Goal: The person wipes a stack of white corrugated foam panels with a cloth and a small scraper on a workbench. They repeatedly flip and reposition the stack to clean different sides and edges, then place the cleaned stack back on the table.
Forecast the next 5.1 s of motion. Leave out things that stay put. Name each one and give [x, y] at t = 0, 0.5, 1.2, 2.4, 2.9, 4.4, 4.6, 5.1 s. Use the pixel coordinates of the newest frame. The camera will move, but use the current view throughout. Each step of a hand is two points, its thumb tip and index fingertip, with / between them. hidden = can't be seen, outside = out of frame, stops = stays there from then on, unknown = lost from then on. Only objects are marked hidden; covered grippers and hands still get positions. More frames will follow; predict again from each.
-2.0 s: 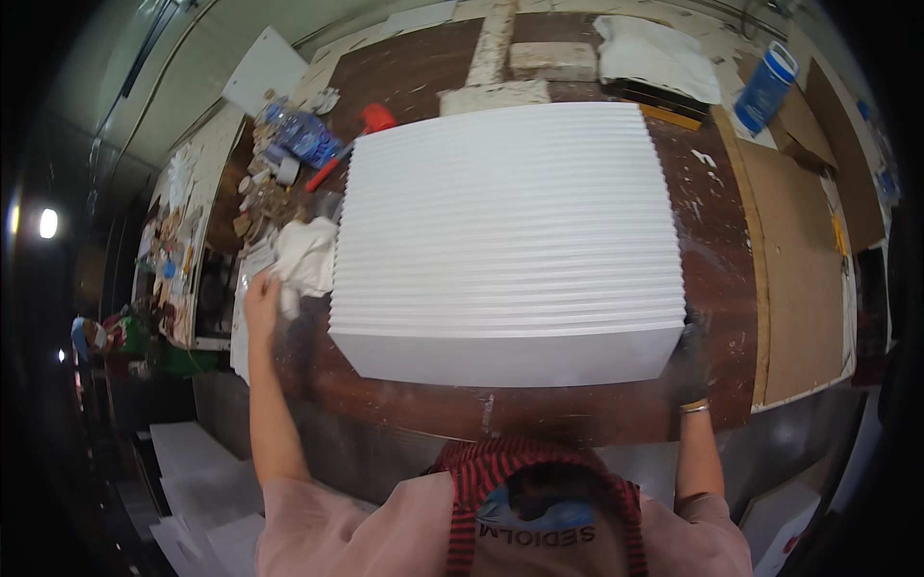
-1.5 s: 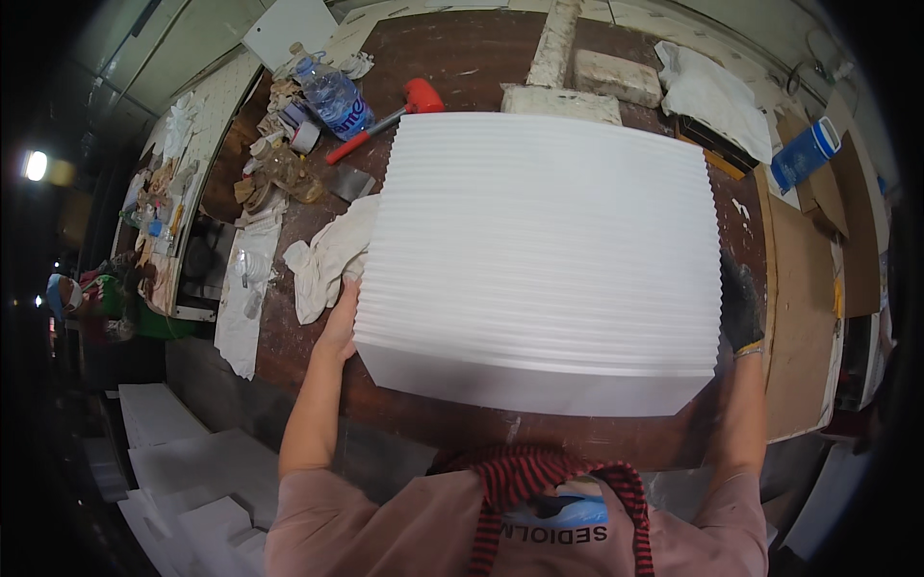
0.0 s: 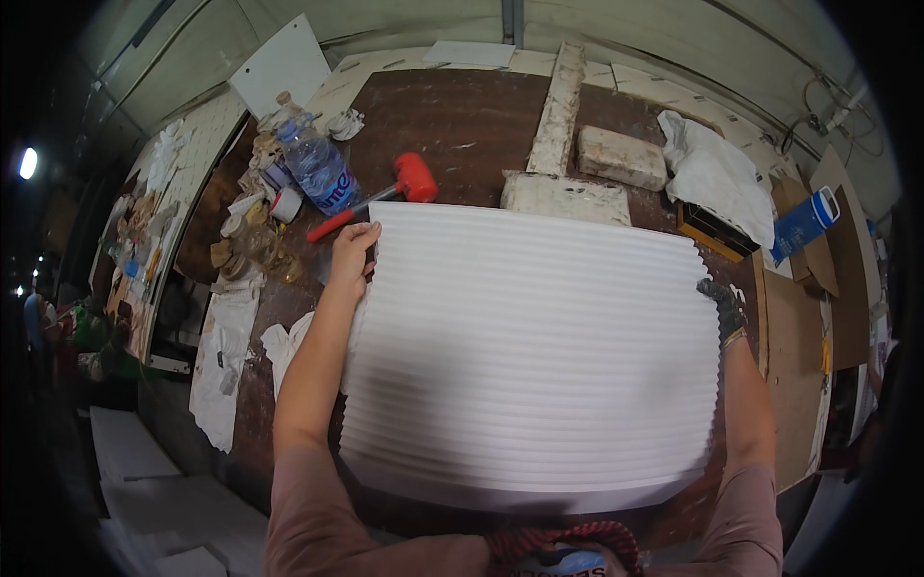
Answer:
stack of white panels: [534, 351] [520, 365] stops
crumpled white wiping cloth: [289, 351] [289, 351] [289, 351] [289, 351] [289, 351] [324, 358] [328, 361] [330, 367]
dark gray scraper block: [321, 268] [321, 268] [321, 268] [343, 218] [340, 358] [307, 292] stops
left hand: [378, 225]/[373, 228] [366, 236]/[371, 237] [372, 309]/[384, 309] [351, 238]/[335, 204] [345, 374]/[358, 333] [394, 307]/[385, 291] [384, 307]/[381, 292] [367, 290]/[368, 282]
right hand: [700, 280]/[698, 267] [708, 282]/[705, 273] [709, 299]/[714, 285] [575, 428]/[597, 384] [575, 432]/[598, 387] [572, 427]/[597, 383] [566, 427]/[594, 385] [562, 423]/[594, 383]

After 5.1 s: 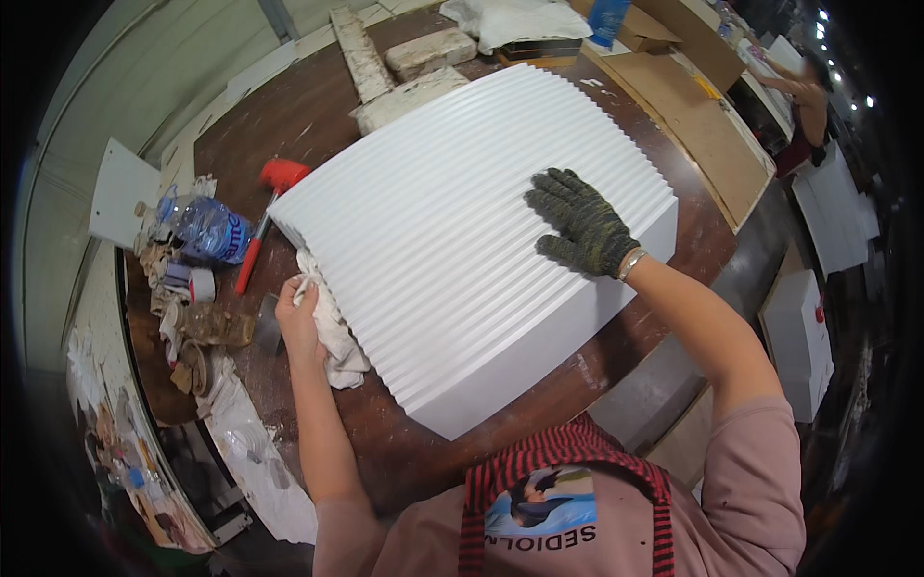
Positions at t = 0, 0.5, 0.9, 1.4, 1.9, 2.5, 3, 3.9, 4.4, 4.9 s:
crumpled white wiping cloth: [332, 329] [305, 378] [305, 378] [305, 378] [305, 378] [305, 378] [305, 378] [305, 378] [405, 369] [424, 329]
dark gray scraper block: [269, 323] [280, 312] [284, 226] [334, 338] [386, 396] [341, 411] [392, 388] [301, 368] [267, 358] [267, 358]
left hand: [313, 283]/[309, 277] [288, 323]/[269, 310] [303, 255]/[277, 229] [361, 369]/[334, 331] [410, 442]/[389, 407] [360, 437]/[331, 410] [398, 417]/[367, 395] [293, 345]/[256, 335] [431, 387]/[448, 370] [387, 303]/[388, 263]
right hand: [540, 243]/[535, 196] [552, 240]/[538, 191] [553, 238]/[539, 192] [554, 236]/[538, 191] [554, 230]/[537, 189] [553, 228]/[539, 188] [571, 240]/[569, 196] [589, 262]/[581, 222] [587, 264]/[582, 223] [583, 270]/[577, 228]

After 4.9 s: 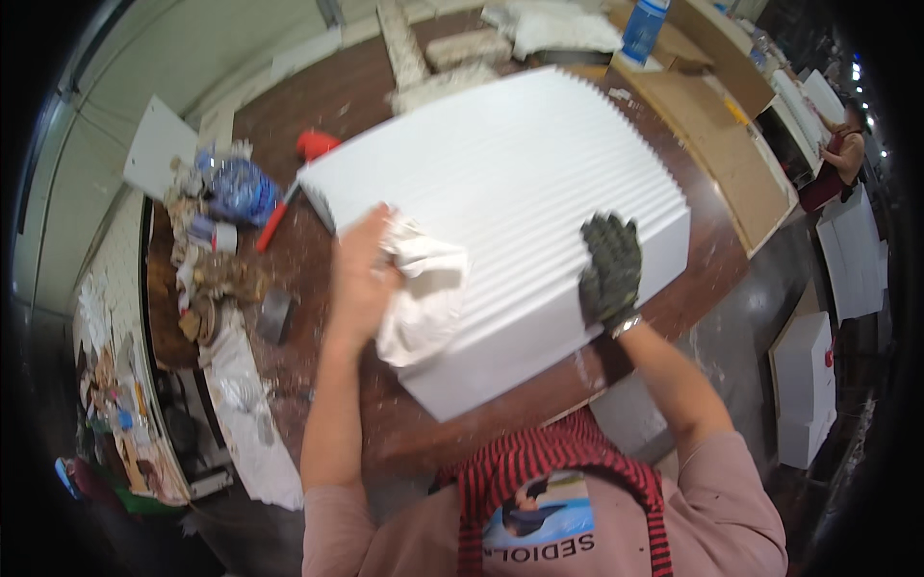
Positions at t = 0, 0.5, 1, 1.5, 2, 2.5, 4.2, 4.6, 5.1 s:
crumpled white wiping cloth: [422, 288] [440, 146] [620, 103] [587, 99] [586, 109] [408, 242] [352, 327] stops
left hand: [394, 269]/[400, 230] [437, 127]/[431, 115] [604, 128]/[597, 105] [604, 141]/[593, 131] [594, 126]/[584, 122] [390, 236]/[382, 252] [580, 101]/[579, 102] [557, 94]/[555, 87] [294, 257]/[291, 250]
right hand: [588, 265]/[586, 224] [565, 289]/[568, 244] [563, 311]/[556, 265] [559, 321]/[549, 278] [567, 315]/[557, 271] [562, 313]/[548, 271] [600, 198]/[604, 169] [600, 198]/[603, 168] [639, 128]/[632, 116]

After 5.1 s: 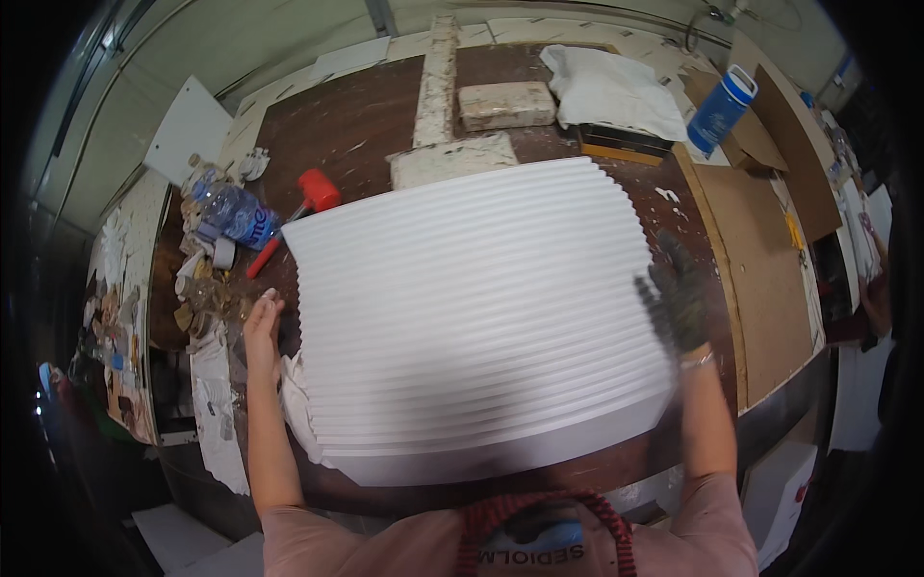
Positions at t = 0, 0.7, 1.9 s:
left hand: [271, 304]/[274, 291] [337, 361]/[334, 342] [301, 333]/[323, 316]
right hand: [665, 263]/[665, 239] [645, 204]/[640, 198] [619, 189]/[613, 181]

